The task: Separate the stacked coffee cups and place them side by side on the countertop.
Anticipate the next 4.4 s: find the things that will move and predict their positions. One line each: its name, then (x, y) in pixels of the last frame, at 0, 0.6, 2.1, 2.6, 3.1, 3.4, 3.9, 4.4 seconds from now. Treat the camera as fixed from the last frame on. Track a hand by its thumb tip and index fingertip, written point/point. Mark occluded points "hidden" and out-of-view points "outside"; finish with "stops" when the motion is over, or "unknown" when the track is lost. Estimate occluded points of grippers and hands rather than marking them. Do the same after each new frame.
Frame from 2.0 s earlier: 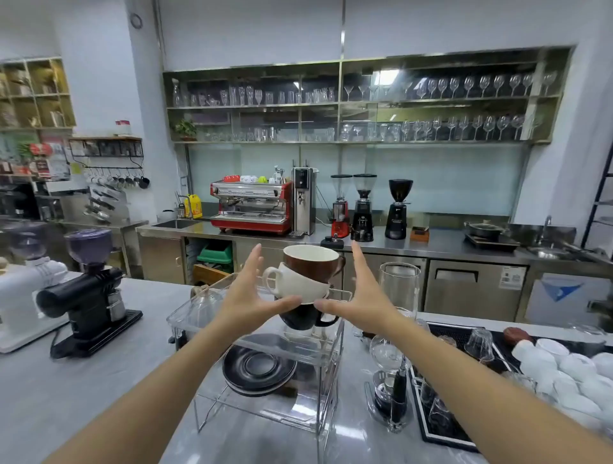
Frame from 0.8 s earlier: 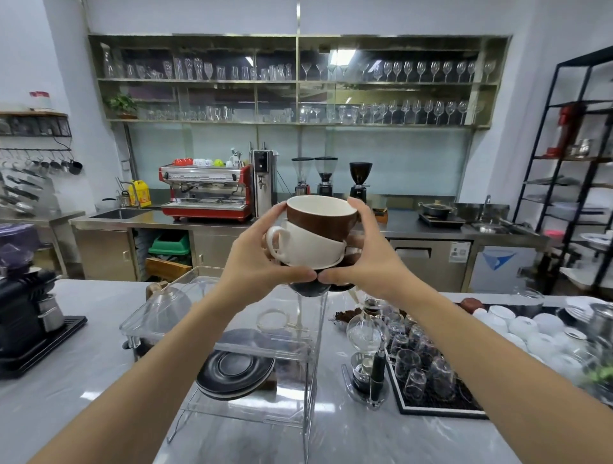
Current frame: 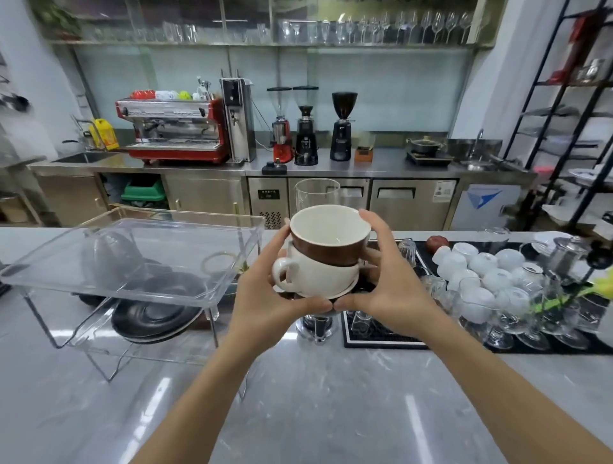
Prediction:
brown coffee cup: (329, 234) (322, 321) (321, 337) (327, 324) (388, 336) (411, 349) (406, 352) (399, 355)
white coffee cup: (323, 276) (316, 355) (312, 365) (320, 356) (384, 369) (411, 382) (411, 380) (407, 368)
black coffee cup: (323, 302) (319, 376) (318, 368) stops
left hand: (328, 307)/(296, 226) (323, 381)/(301, 313) (316, 380)/(302, 332) (322, 373)/(313, 319) (383, 388)/(376, 328) (411, 401)/(396, 339) (410, 402)/(393, 348) (409, 398)/(389, 346)
right hand: (333, 308)/(354, 215) (322, 381)/(341, 305) (320, 387)/(335, 343) (333, 376)/(347, 330) (393, 394)/(405, 342) (419, 407)/(427, 352) (418, 398)/(424, 350) (410, 398)/(415, 350)

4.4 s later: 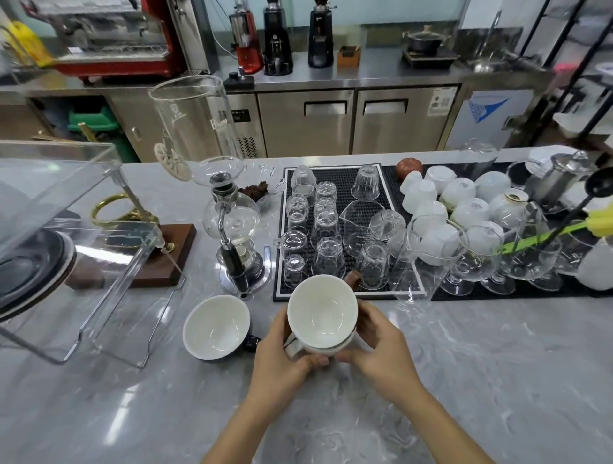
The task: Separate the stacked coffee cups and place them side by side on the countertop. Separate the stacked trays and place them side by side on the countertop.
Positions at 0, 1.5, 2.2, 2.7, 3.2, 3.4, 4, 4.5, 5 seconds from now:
brown coffee cup: (323, 313) (398, 376) (422, 395) (425, 391) stops
left hand: (326, 364)/(309, 305) (413, 449)/(390, 361) (417, 451)/(420, 386) (426, 456)/(376, 358) outside/(189, 374) outside/(47, 405) outside outside outside
right hand: (331, 361)/(344, 306) (409, 431)/(428, 361) (433, 450)/(443, 387) (424, 457)/(482, 372) outside/(270, 368) outside/(119, 395) outside outside outside/(25, 233)

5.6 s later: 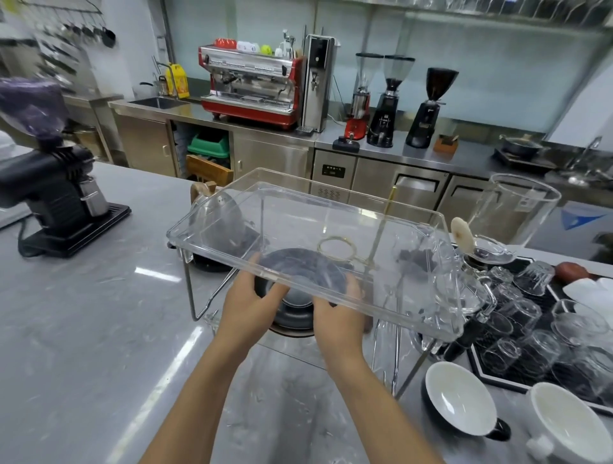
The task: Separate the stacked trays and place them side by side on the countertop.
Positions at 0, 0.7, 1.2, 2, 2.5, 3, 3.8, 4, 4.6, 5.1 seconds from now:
black saucer: (298, 290) (249, 392) outside outside outside outside outside outside outside outside
left hand: (293, 277)/(289, 256) (248, 406)/(197, 349) outside outside outside outside outside outside outside outside
right hand: (310, 284)/(337, 264) (284, 399)/(317, 335) outside outside outside outside outside outside outside outside

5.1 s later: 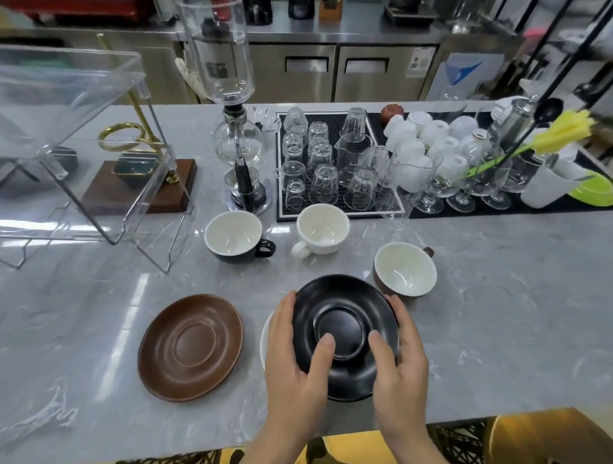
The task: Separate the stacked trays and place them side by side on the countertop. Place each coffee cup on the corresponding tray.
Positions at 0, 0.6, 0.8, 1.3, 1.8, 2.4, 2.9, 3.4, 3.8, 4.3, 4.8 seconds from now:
brown coffee cup: (404, 271) (404, 271) (404, 271) (404, 271) (404, 271) (404, 271) (404, 271) (404, 271) (404, 271) (401, 264) (325, 268)
black saucer: (342, 335) (437, 368) (438, 364) (432, 356) (427, 353) (429, 346) stops
left hand: (332, 338)/(298, 292) (443, 375)/(426, 328) (443, 375)/(427, 321) (428, 378)/(396, 317) (423, 362)/(382, 309) (425, 356)/(390, 301) (385, 323)/(347, 272) (409, 305)/(389, 257) (403, 299)/(398, 258) (401, 293)/(392, 250) (321, 305)/(316, 252)
right hand: (371, 330)/(389, 295) (465, 359)/(477, 330) (463, 355)/(474, 326) (457, 348)/(467, 317) (452, 352)/(461, 318) (469, 333)/(475, 300) (420, 309)/(436, 266) (417, 304)/(429, 254) (418, 301)/(419, 267) (414, 296)/(423, 261) (336, 304)/(339, 261)

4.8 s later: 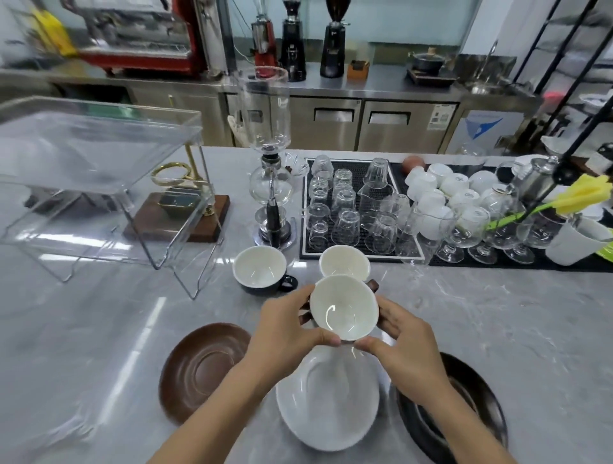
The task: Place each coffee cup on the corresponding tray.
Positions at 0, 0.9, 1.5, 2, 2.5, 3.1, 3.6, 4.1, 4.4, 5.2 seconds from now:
brown coffee cup: (344, 308) (198, 364) (202, 360) (205, 353) stops
black coffee cup: (260, 270) (260, 270) (260, 270) (260, 270) (260, 270) (263, 268) (259, 268) (294, 281) (350, 304) (448, 388)
left hand: (338, 345)/(337, 292) (187, 416)/(174, 353) (191, 411)/(177, 346) (189, 375)/(175, 319) (241, 306)/(229, 262) (266, 288)/(259, 241) (265, 292)/(255, 235) (291, 321)/(288, 245) (329, 342)/(333, 270) (432, 435)/(436, 345)
right hand: (353, 345)/(358, 302) (208, 407)/(201, 349) (212, 401)/(202, 348) (236, 375)/(247, 329) (276, 307)/(284, 282) (282, 284)/(279, 273) (283, 286)/(276, 282) (329, 304)/(317, 286) (392, 329)/(382, 315) (509, 430)/(494, 410)

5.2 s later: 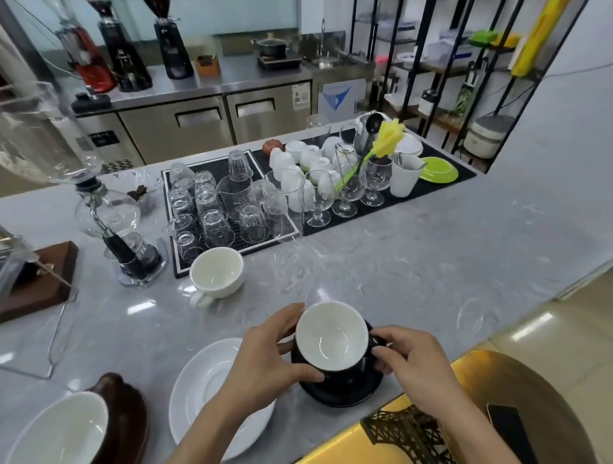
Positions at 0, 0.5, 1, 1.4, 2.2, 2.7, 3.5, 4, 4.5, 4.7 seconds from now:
white coffee cup: (217, 273) (217, 273) (217, 273) (217, 273) (217, 273) (217, 270) (203, 307) (209, 377) (215, 387) (217, 387)
left hand: (319, 387)/(306, 308) (327, 386)/(324, 321) (333, 382)/(316, 320) (287, 349)/(269, 308) (211, 301)/(184, 269) (223, 297)/(204, 256) (204, 354)/(182, 289) (208, 431)/(191, 364) (212, 443)/(191, 368) (217, 439)/(187, 357)
right hand: (376, 349)/(362, 338) (380, 357)/(368, 344) (380, 350)/(380, 330) (337, 323)/(335, 304) (228, 291)/(232, 252) (226, 291)/(221, 255) (212, 346)/(220, 296) (213, 429)/(224, 364) (216, 434)/(225, 369) (216, 435)/(222, 365)

